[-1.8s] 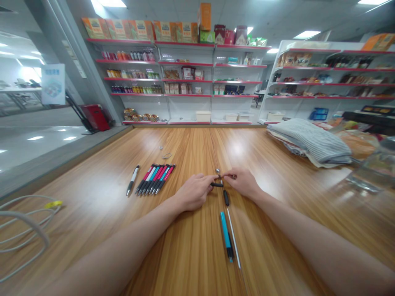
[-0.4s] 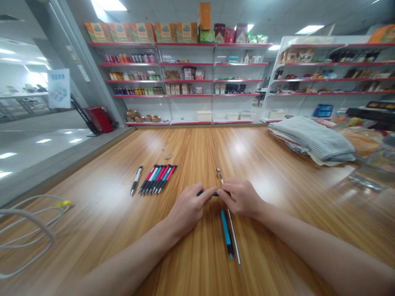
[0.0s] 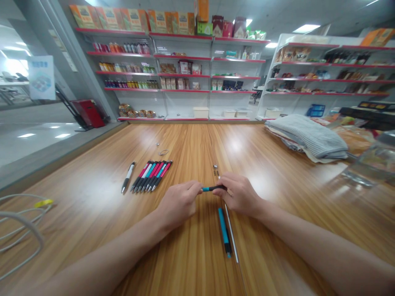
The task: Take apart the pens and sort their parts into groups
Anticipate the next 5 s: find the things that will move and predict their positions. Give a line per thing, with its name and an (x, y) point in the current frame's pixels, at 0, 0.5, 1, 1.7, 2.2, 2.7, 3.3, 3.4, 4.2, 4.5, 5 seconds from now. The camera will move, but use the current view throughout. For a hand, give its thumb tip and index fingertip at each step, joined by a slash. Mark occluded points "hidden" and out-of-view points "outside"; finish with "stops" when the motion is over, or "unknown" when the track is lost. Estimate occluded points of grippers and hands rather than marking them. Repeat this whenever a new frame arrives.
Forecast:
black pen grip: (217, 187) (216, 190) (214, 190) (216, 197) (219, 195) (230, 178) (233, 187) (232, 187) (230, 190) (234, 191) (228, 186)
left hand: (196, 192)/(199, 196) (205, 195)/(204, 195) (205, 198)/(204, 196) (209, 204)/(210, 200) (208, 202)/(202, 205) (205, 198)/(199, 203) stops
right hand: (216, 190)/(220, 191) (217, 194)/(217, 192) (216, 192)/(217, 191) (224, 199)/(225, 201) (226, 195)/(227, 198) (236, 179)/(233, 180) (239, 190)/(230, 188) (239, 189)/(230, 188) (241, 190)/(231, 186) (241, 194)/(232, 192) (234, 191)/(229, 184)

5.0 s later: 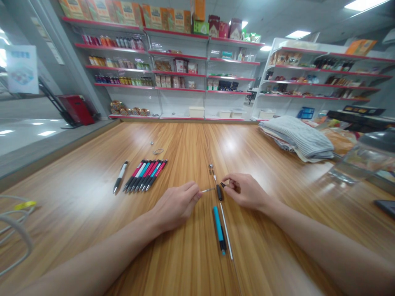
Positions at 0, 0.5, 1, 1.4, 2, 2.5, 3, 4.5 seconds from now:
black pen grip: (223, 185) (223, 190) (218, 192) stops
left hand: (200, 195)/(196, 201) (201, 195)/(198, 200) (204, 199)/(211, 193) (204, 200)/(212, 194) (205, 199)/(213, 193) (205, 199)/(210, 194) (205, 200)/(211, 194) (205, 198)/(203, 201)
right hand: (229, 190)/(224, 183) (232, 199)/(223, 189) (220, 201)/(221, 188) (224, 194)/(219, 186) (222, 194)/(218, 185) (220, 198)/(218, 185) (221, 198)/(218, 186) (220, 196)/(217, 196)

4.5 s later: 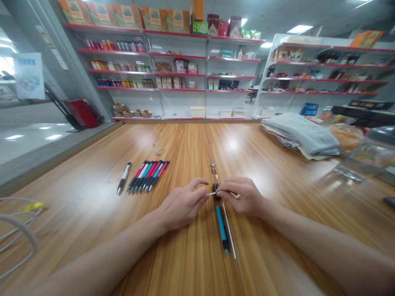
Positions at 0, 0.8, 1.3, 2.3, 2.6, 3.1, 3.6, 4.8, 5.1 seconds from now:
white ink refill: (211, 194) (209, 169) stops
left hand: (207, 197)/(205, 200) (206, 171)/(203, 177) stops
right hand: (222, 195)/(219, 195) (225, 168)/(220, 169) (225, 169)/(223, 169) (220, 170)/(219, 171) (218, 169)/(218, 171) stops

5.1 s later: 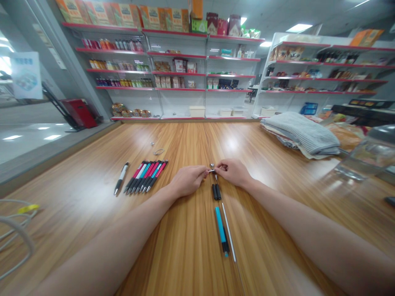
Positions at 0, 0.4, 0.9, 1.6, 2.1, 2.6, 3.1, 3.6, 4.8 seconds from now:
white ink refill: (210, 171) (210, 171) (210, 171) (214, 165) (218, 172) (238, 208) (238, 235) (236, 232) (233, 232)
left hand: (207, 173)/(206, 178) (207, 173)/(206, 178) (207, 173)/(205, 178) (206, 170)/(204, 175) (207, 181)/(205, 187) (207, 188)/(201, 195) (208, 188)/(202, 196) (211, 196)/(208, 200) (211, 194)/(208, 199)
right hand: (216, 169)/(218, 171) (216, 169)/(218, 170) (219, 167)/(219, 170) (221, 163)/(223, 167) (230, 164)/(234, 169) (237, 187)/(241, 188) (240, 227)/(252, 225) (236, 232)/(254, 232) (235, 234)/(253, 233)

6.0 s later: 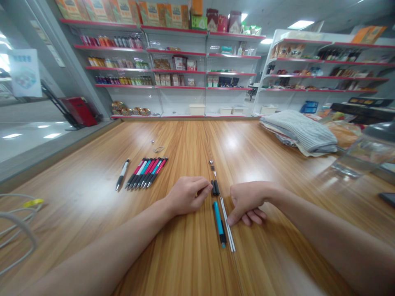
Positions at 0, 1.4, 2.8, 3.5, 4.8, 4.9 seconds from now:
teal pen barrel: hidden (193, 180) (217, 168) (228, 162) (208, 164) (209, 169)
left hand: (209, 190)/(207, 194) (194, 163)/(199, 164) (209, 180)/(211, 181) (211, 179)/(211, 180) (207, 174)/(208, 178) (207, 176)/(210, 180)
right hand: (231, 227)/(249, 226) (227, 163)/(232, 170) (214, 166)/(215, 166) (225, 156)/(227, 164) (214, 172)/(213, 155) (214, 173)/(209, 161)

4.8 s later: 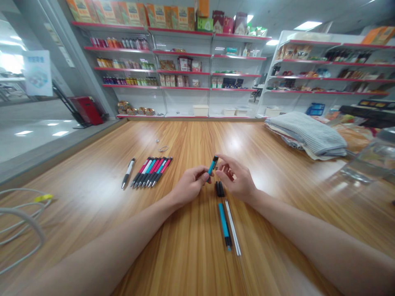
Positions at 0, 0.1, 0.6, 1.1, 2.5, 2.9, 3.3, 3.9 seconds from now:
teal pen barrel: (213, 165) (214, 170) (210, 165) (207, 181) (217, 228) stops
left hand: (212, 175)/(213, 179) (213, 177)/(215, 181) (206, 173)/(212, 166) (211, 177)/(210, 167) (222, 205)/(216, 209) (223, 204)/(217, 210) (222, 203)/(217, 210) (196, 180)/(190, 183)
right hand: (220, 173)/(218, 156) (219, 174)/(215, 161) (219, 172)/(214, 167) (225, 167)/(221, 166) (225, 167)/(221, 168) stops

